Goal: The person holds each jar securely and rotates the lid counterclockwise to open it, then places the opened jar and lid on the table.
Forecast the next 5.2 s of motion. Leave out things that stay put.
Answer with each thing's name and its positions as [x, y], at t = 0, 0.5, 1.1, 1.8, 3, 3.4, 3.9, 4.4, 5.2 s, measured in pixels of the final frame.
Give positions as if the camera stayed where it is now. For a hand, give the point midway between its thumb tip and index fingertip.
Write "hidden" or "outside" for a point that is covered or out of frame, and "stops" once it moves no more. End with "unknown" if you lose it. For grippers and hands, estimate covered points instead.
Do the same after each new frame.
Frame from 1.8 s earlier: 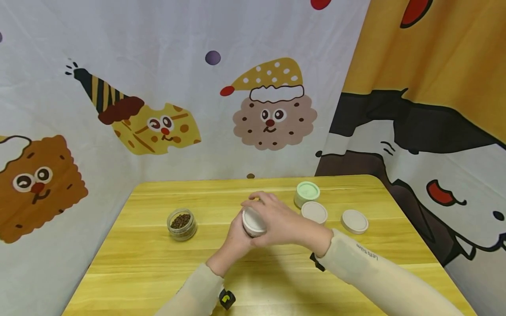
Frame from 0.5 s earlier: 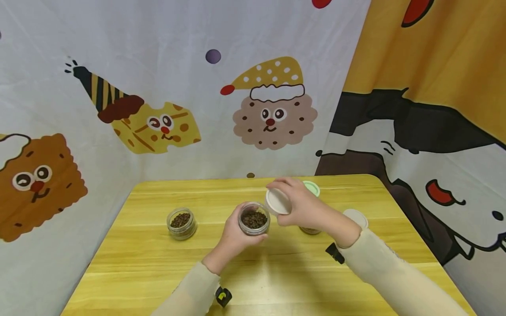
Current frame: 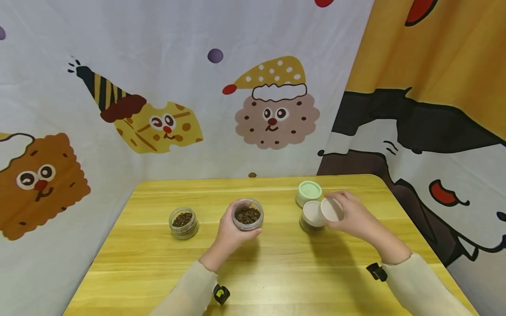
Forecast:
clear jar of brown bits: [247, 216] [249, 215] [249, 215] [252, 215] [220, 229] [197, 241] [176, 248] stops
round beige lid: [331, 210] [357, 239] [362, 246] [363, 245] [365, 247] stops
left hand: [256, 216] [258, 216] [257, 216] [260, 216] [227, 231] [205, 243] [182, 249] stops
right hand: [328, 210] [355, 239] [362, 245] [362, 244] [366, 240] [363, 232] [362, 228] stops

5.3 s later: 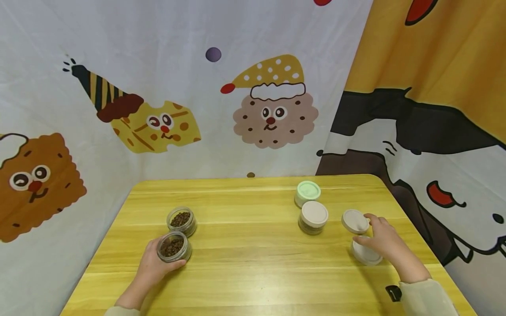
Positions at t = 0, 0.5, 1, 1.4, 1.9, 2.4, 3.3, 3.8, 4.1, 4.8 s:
clear jar of brown bits: [311, 225] [311, 225] [311, 225] [311, 225] [312, 223] [312, 223] [301, 222] [296, 215] [296, 215] [283, 222]
round beige lid: [314, 212] [314, 212] [314, 212] [314, 212] [314, 212] [314, 212] [302, 212] [298, 203] [297, 203] [283, 211]
left hand: [177, 249] [176, 248] [162, 236] [170, 216] [209, 205] [223, 206] unknown
right hand: [361, 228] [361, 227] [343, 227] [324, 222] [318, 216] [313, 216] [301, 215] [297, 207] [295, 207] [280, 215]

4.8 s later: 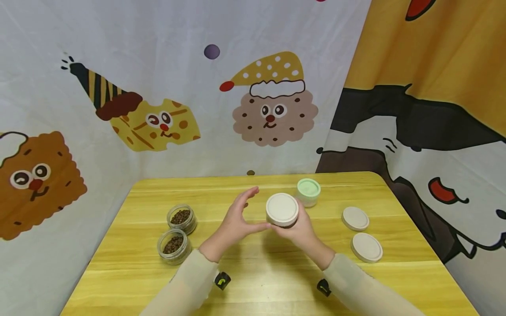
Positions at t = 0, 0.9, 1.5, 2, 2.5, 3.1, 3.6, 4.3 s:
round beige lid: [282, 209] [271, 209] [272, 209] [270, 209] [271, 206] [272, 212] stops
left hand: [267, 206] [279, 209] [281, 208] [281, 207] [282, 203] [272, 208] [275, 210] [269, 207]
right hand: [280, 212] [271, 216] [270, 215] [269, 216] [270, 211] [271, 216] stops

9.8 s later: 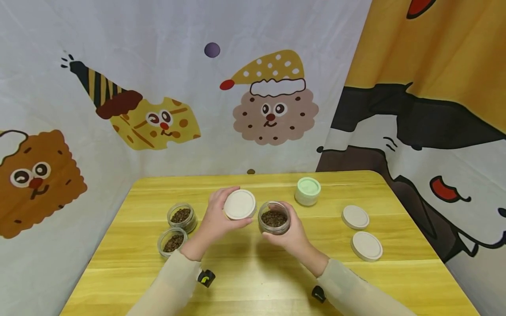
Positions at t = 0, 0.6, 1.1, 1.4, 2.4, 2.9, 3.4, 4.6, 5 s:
clear jar of brown bits: [274, 219] [286, 216] [288, 215] [288, 214] [285, 212] [281, 211] hidden [280, 213] [281, 214]
round beige lid: [240, 205] [224, 223] [220, 234] [219, 238] [216, 233] stops
left hand: [247, 206] [228, 223] [221, 236] [219, 240] [232, 224] [249, 216] [262, 214] [263, 210] [263, 207]
right hand: [271, 219] [284, 216] [285, 215] [286, 214] [283, 212] [279, 212] unknown

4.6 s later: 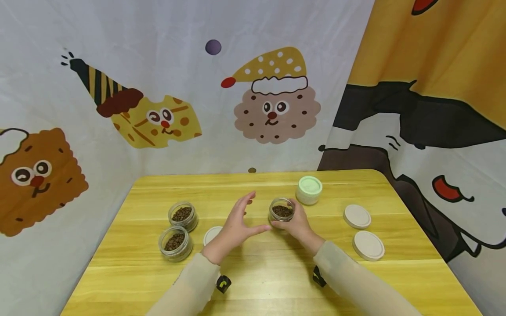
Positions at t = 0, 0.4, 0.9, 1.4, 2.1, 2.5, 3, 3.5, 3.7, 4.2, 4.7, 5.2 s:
jar with green lid: [309, 190] [309, 190] [309, 190] [309, 190] [310, 191] [313, 192] [311, 188] [307, 186] [307, 186] [299, 192] [279, 210] [265, 218]
left hand: [264, 209] [264, 206] [278, 198] [294, 193] [300, 198] [291, 197] [279, 198] [264, 195] [260, 194] [257, 196] [268, 208] [273, 217]
right hand: [282, 211] [296, 201] [315, 192] [315, 190] [311, 191] [314, 192] [312, 188] [307, 186] [307, 186] [296, 194] [275, 211] [263, 221]

